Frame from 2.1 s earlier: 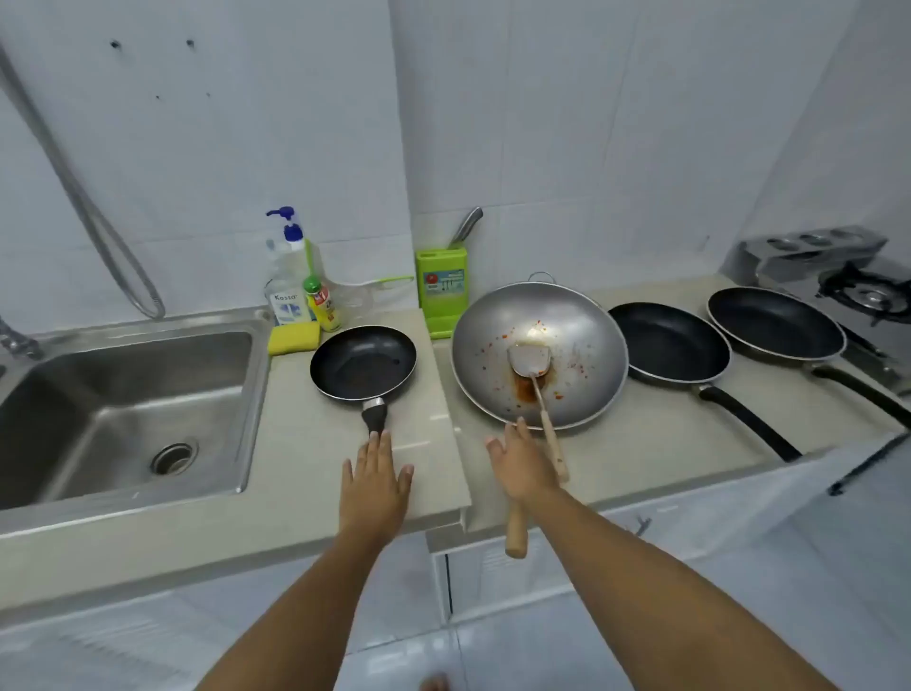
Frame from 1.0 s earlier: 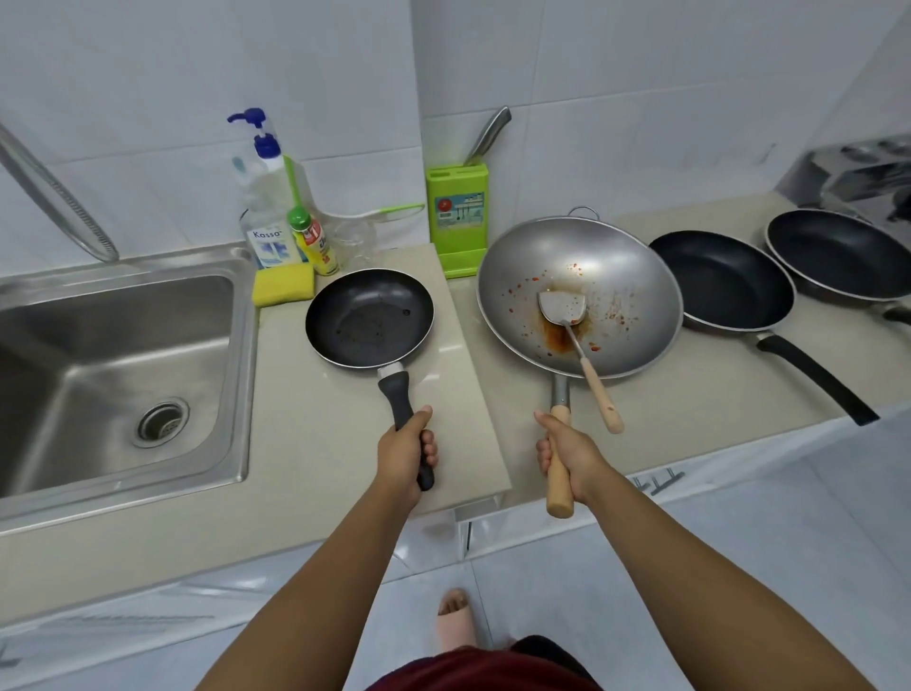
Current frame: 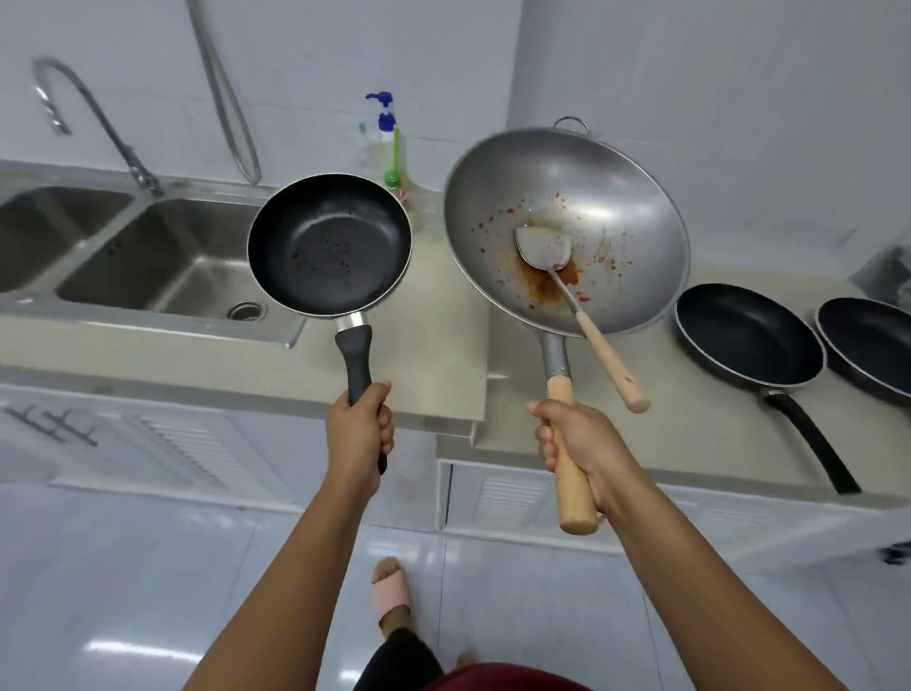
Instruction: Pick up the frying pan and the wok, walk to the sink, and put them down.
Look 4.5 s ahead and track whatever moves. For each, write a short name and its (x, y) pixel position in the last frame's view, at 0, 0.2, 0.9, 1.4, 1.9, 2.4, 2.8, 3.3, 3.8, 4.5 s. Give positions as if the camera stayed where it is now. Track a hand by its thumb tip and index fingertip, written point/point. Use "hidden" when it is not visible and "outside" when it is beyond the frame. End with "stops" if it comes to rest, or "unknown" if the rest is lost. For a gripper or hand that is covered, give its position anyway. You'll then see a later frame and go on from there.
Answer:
small black frying pan: (330, 245) (234, 281) outside hidden outside outside outside outside outside outside
steel wok with spatula: (567, 232) (485, 227) outside outside outside outside outside outside outside (50, 222)
left hand: (386, 386)/(378, 399) (327, 428)/(319, 448) outside outside outside outside outside outside outside outside
right hand: (528, 409)/(535, 416) (474, 424)/(481, 428) outside outside outside outside outside outside outside outside

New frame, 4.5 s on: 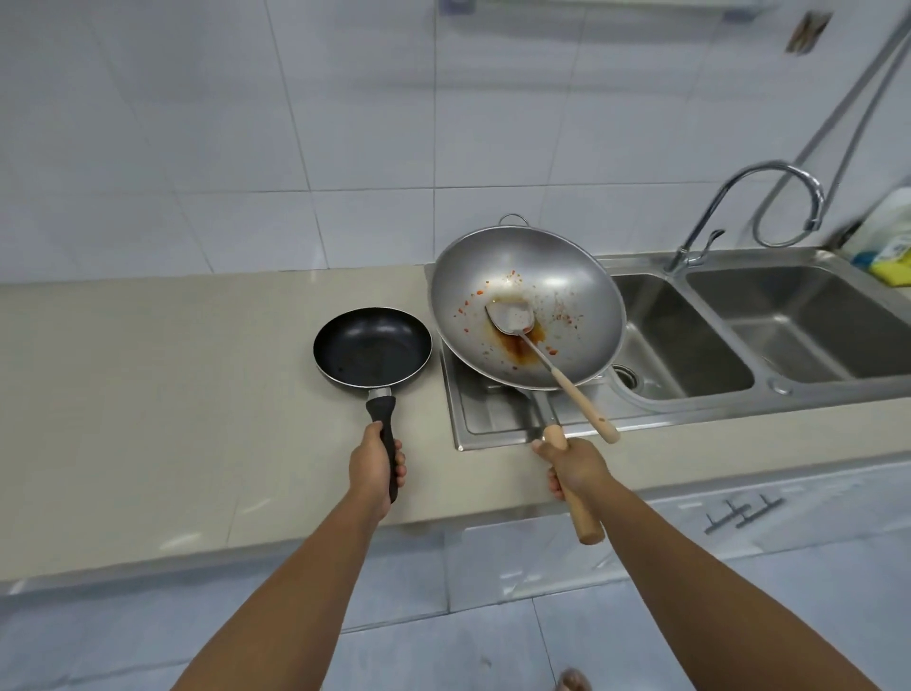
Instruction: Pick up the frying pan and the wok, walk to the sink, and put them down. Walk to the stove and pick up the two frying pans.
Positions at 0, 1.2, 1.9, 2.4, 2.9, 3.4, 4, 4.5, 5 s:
left hand: (381, 428)/(399, 449) (601, 367)/(590, 331) outside outside outside outside outside outside outside
right hand: (536, 439)/(544, 457) (681, 411)/(699, 389) outside outside outside outside outside outside outside

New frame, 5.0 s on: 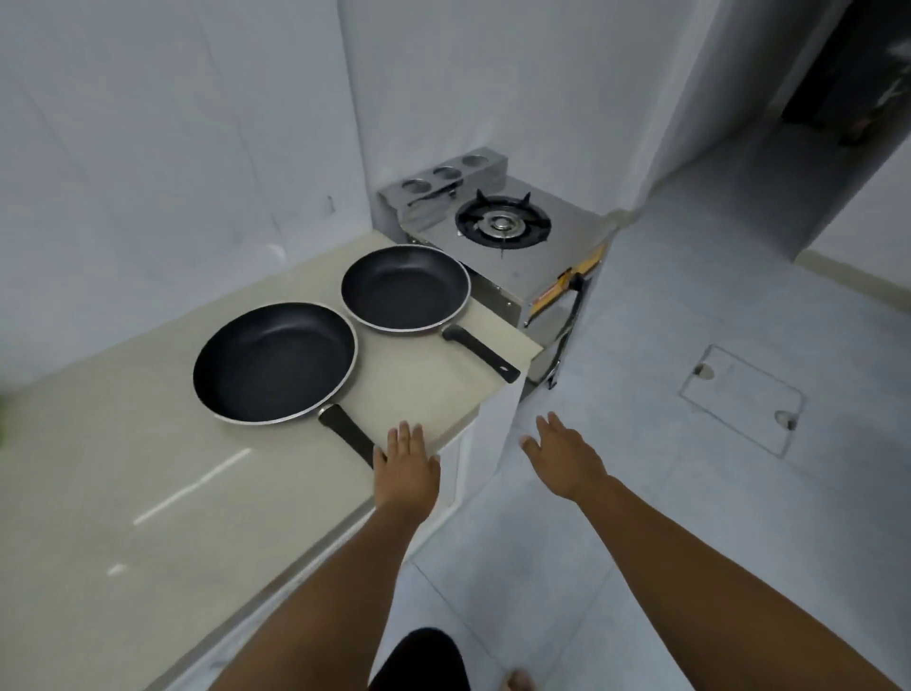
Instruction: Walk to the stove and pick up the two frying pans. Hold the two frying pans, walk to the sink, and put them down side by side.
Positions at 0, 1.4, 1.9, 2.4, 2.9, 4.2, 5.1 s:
large black frying pan: (276, 362) (277, 396) (183, 477) outside hidden hidden hidden
large black frying pan: (406, 288) (407, 288) (333, 287) (94, 470) outside hidden hidden
left hand: (432, 452)/(414, 423) (381, 458)/(395, 474) (362, 520)/(390, 541) outside unknown
right hand: (524, 436)/(541, 419) (461, 351)/(471, 345) (436, 356)/(453, 348) (309, 540)/(332, 518) outside unknown

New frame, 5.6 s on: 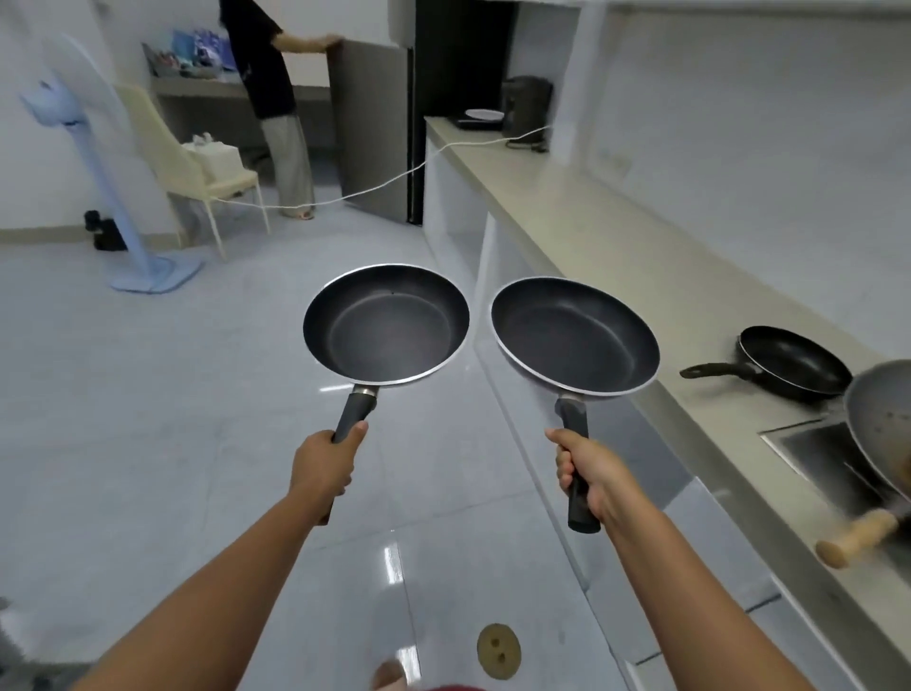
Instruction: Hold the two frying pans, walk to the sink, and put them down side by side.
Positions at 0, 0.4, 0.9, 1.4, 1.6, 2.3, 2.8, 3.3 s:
large black frying pan: (386, 325) (458, 233) (563, 196) (614, 207) (622, 205) (630, 203) stops
large black frying pan: (574, 336) (601, 268) (684, 229) (698, 237) (696, 238) (682, 238) (688, 243) (688, 243)
left hand: (361, 418)/(352, 453) (423, 298)/(411, 320) (526, 242)/(514, 258) (570, 239)/(557, 250) (578, 233)/(565, 242) (588, 229)/(575, 236) (587, 231)/(573, 240) (586, 234)/(585, 229)
right hand: (545, 433)/(563, 445) (563, 343)/(572, 349) (636, 288)/(642, 288) (653, 285)/(656, 284) (645, 281)/(646, 278) (626, 274)/(621, 273) (630, 279)/(626, 278) (646, 277)/(630, 280)

